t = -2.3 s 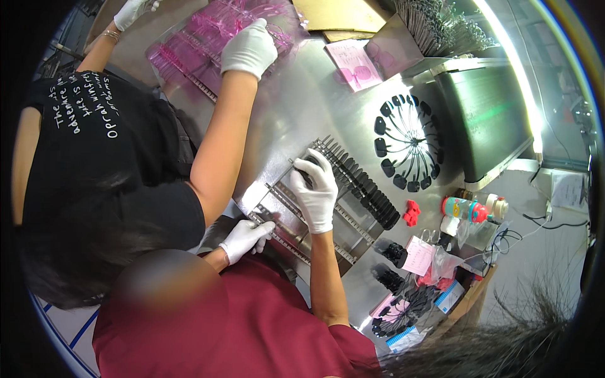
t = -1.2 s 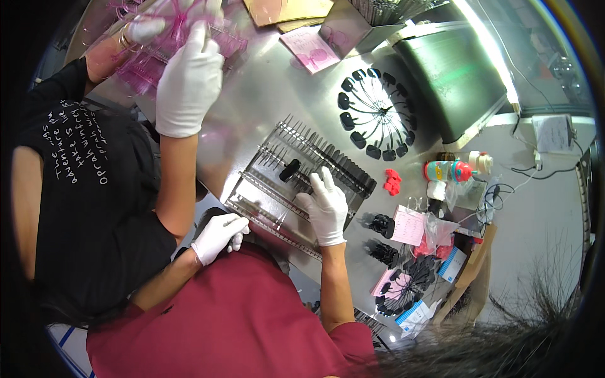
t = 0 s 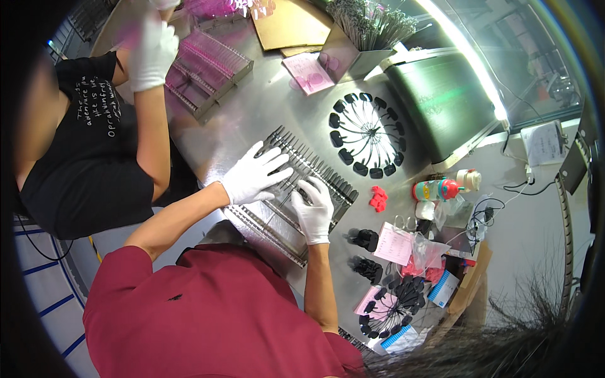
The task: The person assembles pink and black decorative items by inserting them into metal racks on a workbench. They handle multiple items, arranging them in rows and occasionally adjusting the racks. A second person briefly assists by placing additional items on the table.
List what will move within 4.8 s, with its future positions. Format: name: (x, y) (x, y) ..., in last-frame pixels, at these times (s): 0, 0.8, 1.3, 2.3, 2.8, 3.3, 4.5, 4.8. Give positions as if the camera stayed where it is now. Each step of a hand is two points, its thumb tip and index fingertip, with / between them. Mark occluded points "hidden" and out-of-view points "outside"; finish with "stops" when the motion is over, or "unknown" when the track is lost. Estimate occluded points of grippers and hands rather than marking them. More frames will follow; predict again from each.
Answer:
metal rack of black lenses: (291, 196) (289, 199) (293, 201) (297, 203) (314, 225) (317, 228) (291, 202) (295, 204)
thin metal rod: hidden hidden hidden (249, 102) (255, 131) (252, 147) (291, 190) hidden
left hand: (272, 197)/(291, 171) (297, 216)/(323, 203) (335, 139)/(343, 114) (247, 63)/(248, 53) (247, 88)/(244, 89) (232, 103)/(231, 107) (244, 166)/(247, 161) (248, 175)/(250, 168)
right hand: (295, 193)/(302, 181) (324, 231)/(346, 212) (320, 225)/(341, 206) (297, 243)/(305, 257) (316, 271)/(327, 282) (321, 274)/(332, 284) (314, 230)/(326, 220) (368, 236)/(375, 236)

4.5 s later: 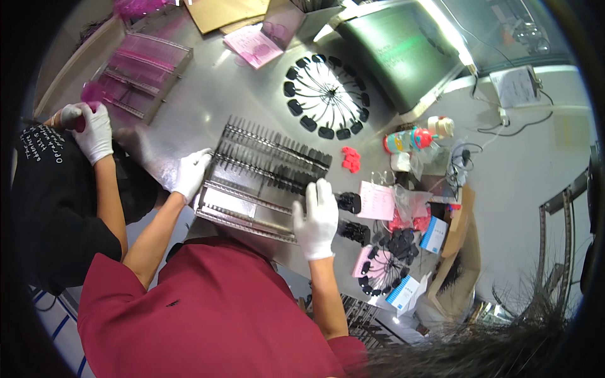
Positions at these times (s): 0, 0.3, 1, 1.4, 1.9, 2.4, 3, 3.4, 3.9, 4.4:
stack of black lenses: (348, 202) (345, 202) (267, 222) (235, 232) (225, 223) (234, 213) (173, 239) (181, 242) (198, 253) (287, 280)
left hand: (206, 158)/(209, 151) (213, 166)/(213, 158) (265, 210)/(285, 197) (269, 242)/(293, 204) (259, 215)/(267, 190) (249, 229)/(245, 221) (203, 228)/(201, 219) (206, 229)/(206, 221) (221, 237)/(218, 226) (283, 262)/(268, 209)
right hand: (291, 207)/(302, 195) (348, 200)/(355, 198) (283, 217)/(286, 197) (248, 238)/(252, 201) (250, 230)/(258, 197) (281, 209)/(274, 194) (212, 184)/(211, 168) (246, 202)/(251, 177) (268, 215)/(280, 186) (265, 265)/(268, 242)

